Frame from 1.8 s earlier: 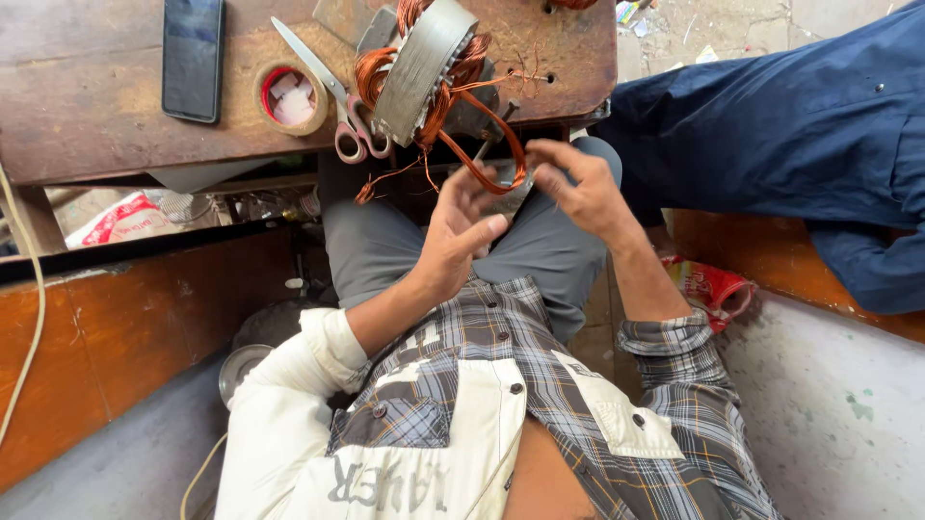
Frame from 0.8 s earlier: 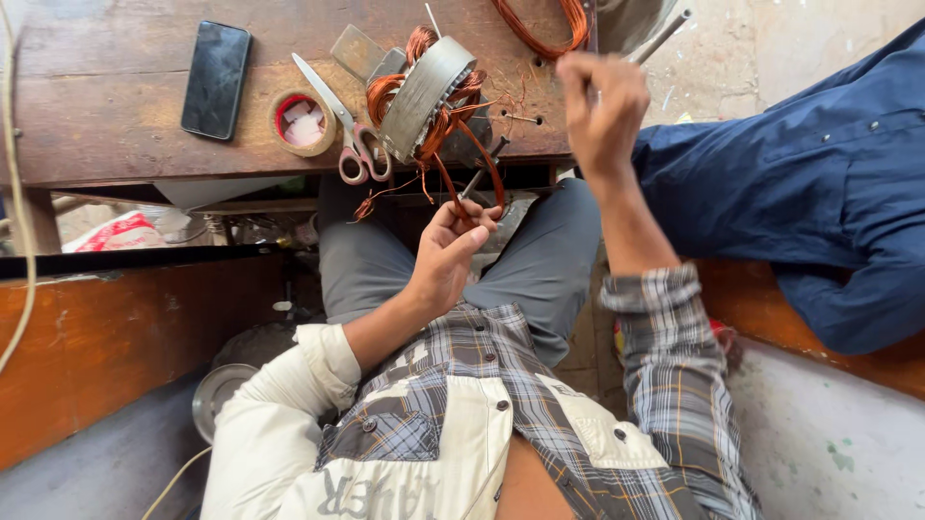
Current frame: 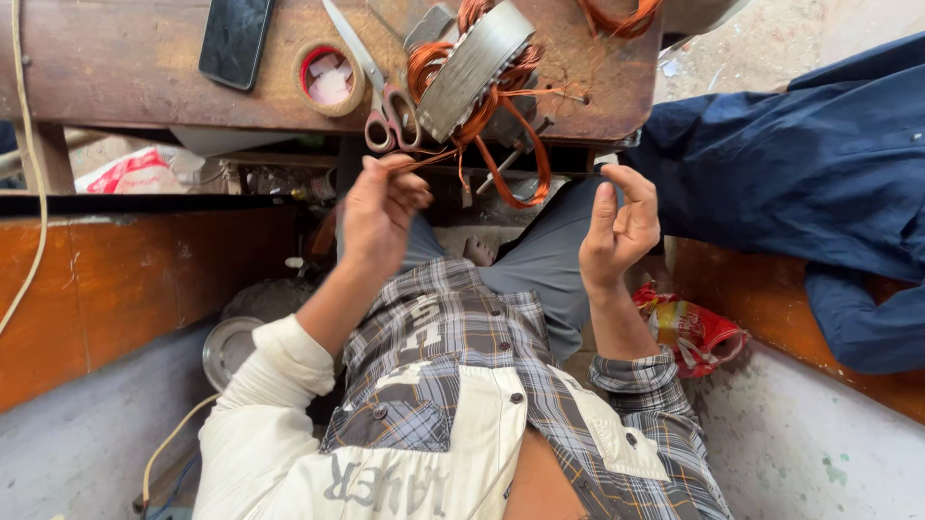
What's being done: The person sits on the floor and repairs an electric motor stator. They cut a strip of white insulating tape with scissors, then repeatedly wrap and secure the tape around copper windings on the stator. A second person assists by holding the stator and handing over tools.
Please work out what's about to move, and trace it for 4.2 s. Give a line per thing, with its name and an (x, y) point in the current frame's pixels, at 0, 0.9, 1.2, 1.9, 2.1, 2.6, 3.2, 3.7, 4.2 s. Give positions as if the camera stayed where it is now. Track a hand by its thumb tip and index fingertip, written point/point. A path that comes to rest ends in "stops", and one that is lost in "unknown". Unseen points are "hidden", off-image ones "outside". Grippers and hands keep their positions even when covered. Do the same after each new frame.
motor stator with copper windings: (473, 69) (473, 69) (473, 69) (473, 69) (473, 69) (473, 69) (473, 69) (516, 76) (520, 67)
left hand: (367, 160)/(404, 158) (528, 258)/(516, 193) (480, 209)/(480, 168) (513, 265)/(495, 207) (504, 202)/(509, 187) (506, 221)/(512, 200) outside (520, 84)/(531, 67) (518, 90)/(542, 55)
right hand: (609, 183)/(613, 167) (505, 192)/(474, 170) (543, 150)/(516, 142) (557, 142)/(539, 128) (514, 190)/(495, 163) (509, 168)/(502, 148) (513, 144)/(562, 122) (548, 110)/(576, 77) (556, 101)/(559, 77)

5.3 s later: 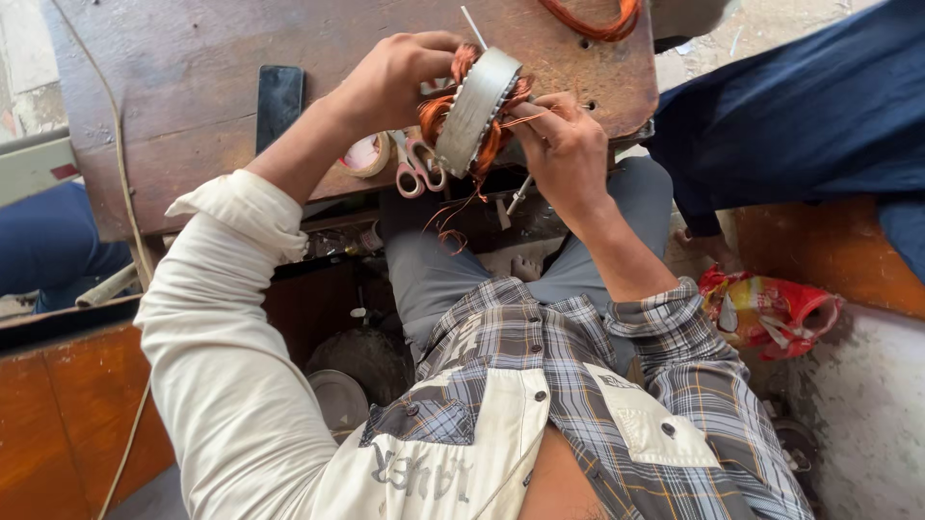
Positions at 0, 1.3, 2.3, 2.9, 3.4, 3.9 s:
small white insulating strip: hidden hidden hidden (400, 190) (474, 249) (534, 117)
left hand: (454, 107)/(477, 67) (464, 82)/(477, 44) (373, 140)/(366, 137) (379, 205)/(378, 191) (467, 260)/(467, 233) (419, 71)/(415, 91)
right hand: (512, 121)/(513, 108) (517, 106)/(537, 100) (529, 239)/(533, 238) (470, 264)/(477, 251) (480, 256)/(483, 237) (543, 126)/(549, 114)

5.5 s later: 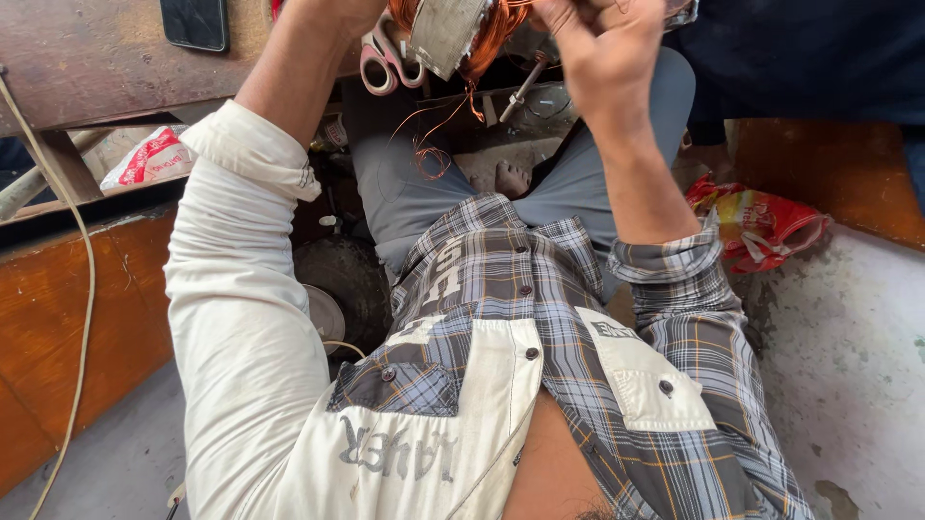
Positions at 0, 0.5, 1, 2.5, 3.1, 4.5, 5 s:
motor stator with copper windings: (451, 29) (412, 10) (442, 4) outside (444, 30) (423, 44) (436, 47)
right hand: outside (501, 21)/(507, 9) (458, 76)/(458, 41) (456, 86)/(451, 76) (456, 77)/(463, 63) (459, 74)/(472, 65) (466, 74)/(476, 63)

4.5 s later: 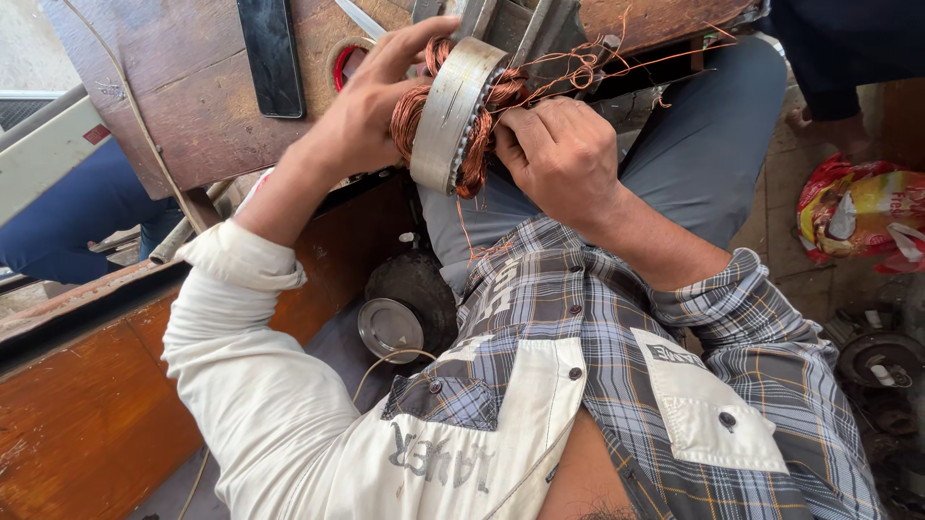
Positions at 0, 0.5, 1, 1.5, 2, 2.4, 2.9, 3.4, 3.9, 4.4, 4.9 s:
motor stator with copper windings: (455, 113) (463, 121) (470, 73) (485, 71) (485, 70) (483, 82) (503, 94) (473, 70) stops
small white insulating strip: hidden hidden hidden (493, 125) (496, 124) (487, 147) hidden hidden hidden hidden hidden
left hand: (434, 138)/(456, 92) (458, 185)/(461, 83) (451, 172)/(467, 52) (446, 180)/(461, 38) (428, 158)/(433, 50) (427, 127)/(431, 91) (408, 111)/(421, 83) (386, 90)/(378, 78) (397, 93)/(391, 88) (468, 236)/(458, 200) (489, 242)/(491, 231)
right hand: (498, 126)/(508, 118) (503, 128)/(512, 117) (501, 122)/(507, 109) (505, 136)/(508, 121) (510, 136)/(510, 118) (492, 182)/(515, 125) (506, 163)/(528, 128) (575, 153)/(579, 144) (558, 165)/(561, 159) (466, 249)/(459, 235) (516, 241)/(515, 228)

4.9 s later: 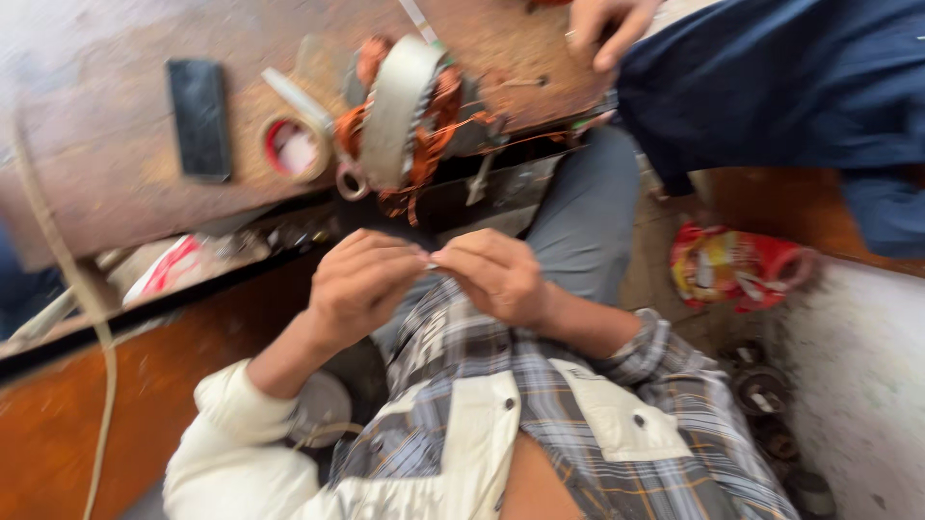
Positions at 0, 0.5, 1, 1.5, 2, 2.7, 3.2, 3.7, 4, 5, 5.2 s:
motor stator with copper windings: (400, 113) (399, 135) (405, 136) (421, 122) (422, 126) (415, 136) (404, 128) stops
small white insulating strip: (431, 261) (433, 175) (436, 181) (424, 161) (434, 149) hidden hidden hidden hidden hidden hidden
left hand: (419, 271)/(421, 257) (401, 223)/(333, 120) (396, 229)/(327, 126) (370, 216)/(308, 108) (380, 159)/(390, 126) (386, 117)/(391, 136) (488, 265)/(489, 243) (435, 216)/(454, 201) (435, 213)/(462, 197) (445, 233)/(467, 214) (428, 233)/(430, 216)
right hand: (443, 270)/(442, 254) (447, 181)/(451, 168) (446, 186)/(450, 172) (439, 186)/(436, 169) (451, 179)/(444, 149) (454, 145)/(473, 70) (463, 204)/(466, 197) (447, 214)/(451, 214) (450, 218)/(452, 218) (468, 244)/(472, 240) (512, 173)/(513, 166)

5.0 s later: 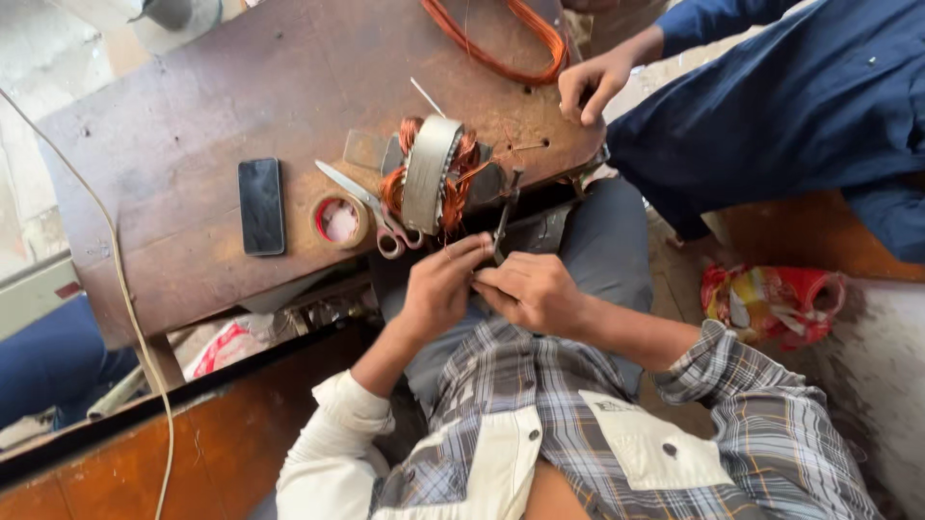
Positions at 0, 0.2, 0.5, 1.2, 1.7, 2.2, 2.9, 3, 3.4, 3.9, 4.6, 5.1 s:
motor stator with copper windings: (431, 173) (431, 173) (431, 152) (433, 145) (425, 152) (411, 160) (432, 160) (429, 146) (437, 155) (442, 156) (442, 159) (432, 152)
metal vise handle: (506, 214) (506, 214) (506, 214) (506, 214) (505, 201) (505, 190) hidden hidden hidden (502, 186) (501, 198) (492, 196)
left hand: (462, 256)/(481, 236) (446, 255)/(447, 238) (373, 185)/(393, 148) (404, 179)/(396, 165) (384, 174)/(411, 167) (347, 101)/(378, 111) (392, 101)/(402, 131) (392, 96)/(397, 133) (401, 106)/(410, 137) (400, 115)/(410, 138) (393, 111)/(404, 142) (402, 112)/(411, 148)
right hand: (482, 260)/(485, 256) (521, 197)/(522, 191) (531, 154)/(532, 115) (527, 113)/(530, 96) (500, 159)/(499, 146) (464, 246)/(463, 225) (473, 200)/(492, 166) (479, 208)/(486, 186) (467, 200)/(488, 161) (485, 205)/(496, 179) (479, 233)/(484, 199) (474, 215)/(506, 175)

